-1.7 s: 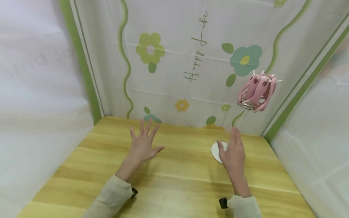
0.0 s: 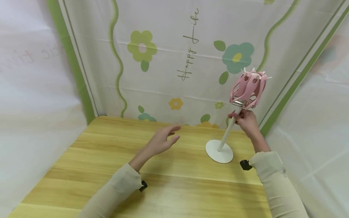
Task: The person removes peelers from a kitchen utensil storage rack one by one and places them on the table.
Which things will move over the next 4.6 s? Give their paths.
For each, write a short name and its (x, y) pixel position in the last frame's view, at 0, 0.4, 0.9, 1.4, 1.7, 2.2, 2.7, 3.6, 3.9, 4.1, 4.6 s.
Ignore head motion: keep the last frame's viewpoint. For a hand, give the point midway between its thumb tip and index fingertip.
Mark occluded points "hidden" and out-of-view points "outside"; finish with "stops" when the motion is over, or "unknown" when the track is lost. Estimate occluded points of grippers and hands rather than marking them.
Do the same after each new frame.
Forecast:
pink peeler: (246, 92) (246, 92) (246, 92) (248, 93) (248, 92) (249, 92) (250, 91) (237, 100) (233, 103) (231, 105) (224, 112)
left hand: (180, 133) (203, 121) (229, 101) (246, 92) (249, 92) (252, 91) (252, 89) (239, 99) (235, 103) (232, 105) (226, 111)

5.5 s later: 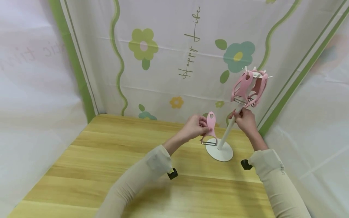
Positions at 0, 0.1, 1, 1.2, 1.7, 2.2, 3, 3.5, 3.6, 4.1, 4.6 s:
pink peeler: (210, 129) (210, 131) (206, 149) (205, 151) (204, 155) (202, 161) (200, 165) stops
left hand: (211, 128) (211, 131) (207, 148) (206, 150) (205, 153) (203, 161) (201, 165) (200, 167) stops

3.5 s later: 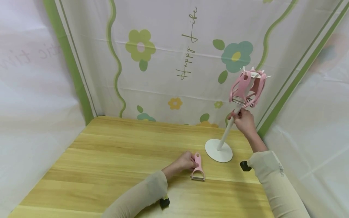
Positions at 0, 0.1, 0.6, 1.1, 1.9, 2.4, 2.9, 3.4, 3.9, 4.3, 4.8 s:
left hand: (199, 168) (199, 169) (198, 169) (198, 169) (196, 169) (205, 146) (222, 128) (235, 101) (241, 90) (242, 87) (243, 88)

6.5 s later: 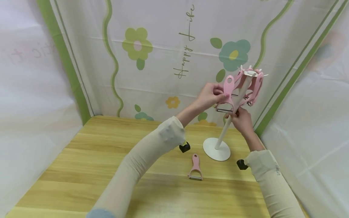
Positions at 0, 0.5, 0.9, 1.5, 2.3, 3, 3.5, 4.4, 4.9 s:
pink peeler: (227, 94) (217, 102) (206, 111) (198, 120) (191, 133) (187, 144) (184, 151) (180, 163) (180, 163)
left hand: (229, 94) (218, 101) (208, 110) (200, 120) (193, 133) (189, 144) (185, 150) (182, 163) (181, 164)

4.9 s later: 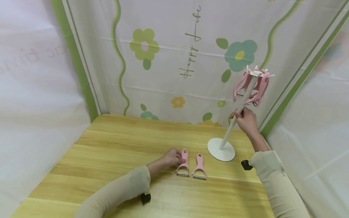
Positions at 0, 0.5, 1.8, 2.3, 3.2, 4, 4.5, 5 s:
left hand: (186, 163) (185, 163) (182, 162) (182, 159) (179, 153) (179, 152) (178, 152) (177, 150)
right hand: (236, 113) (237, 113) (236, 104) (237, 104) (234, 107) stops

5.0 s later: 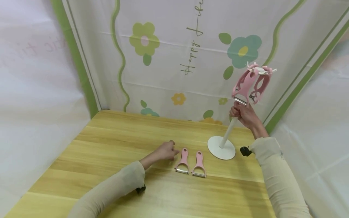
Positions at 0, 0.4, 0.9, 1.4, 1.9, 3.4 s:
left hand: (176, 149) (176, 148) (179, 145) (189, 137) (219, 110) (252, 79)

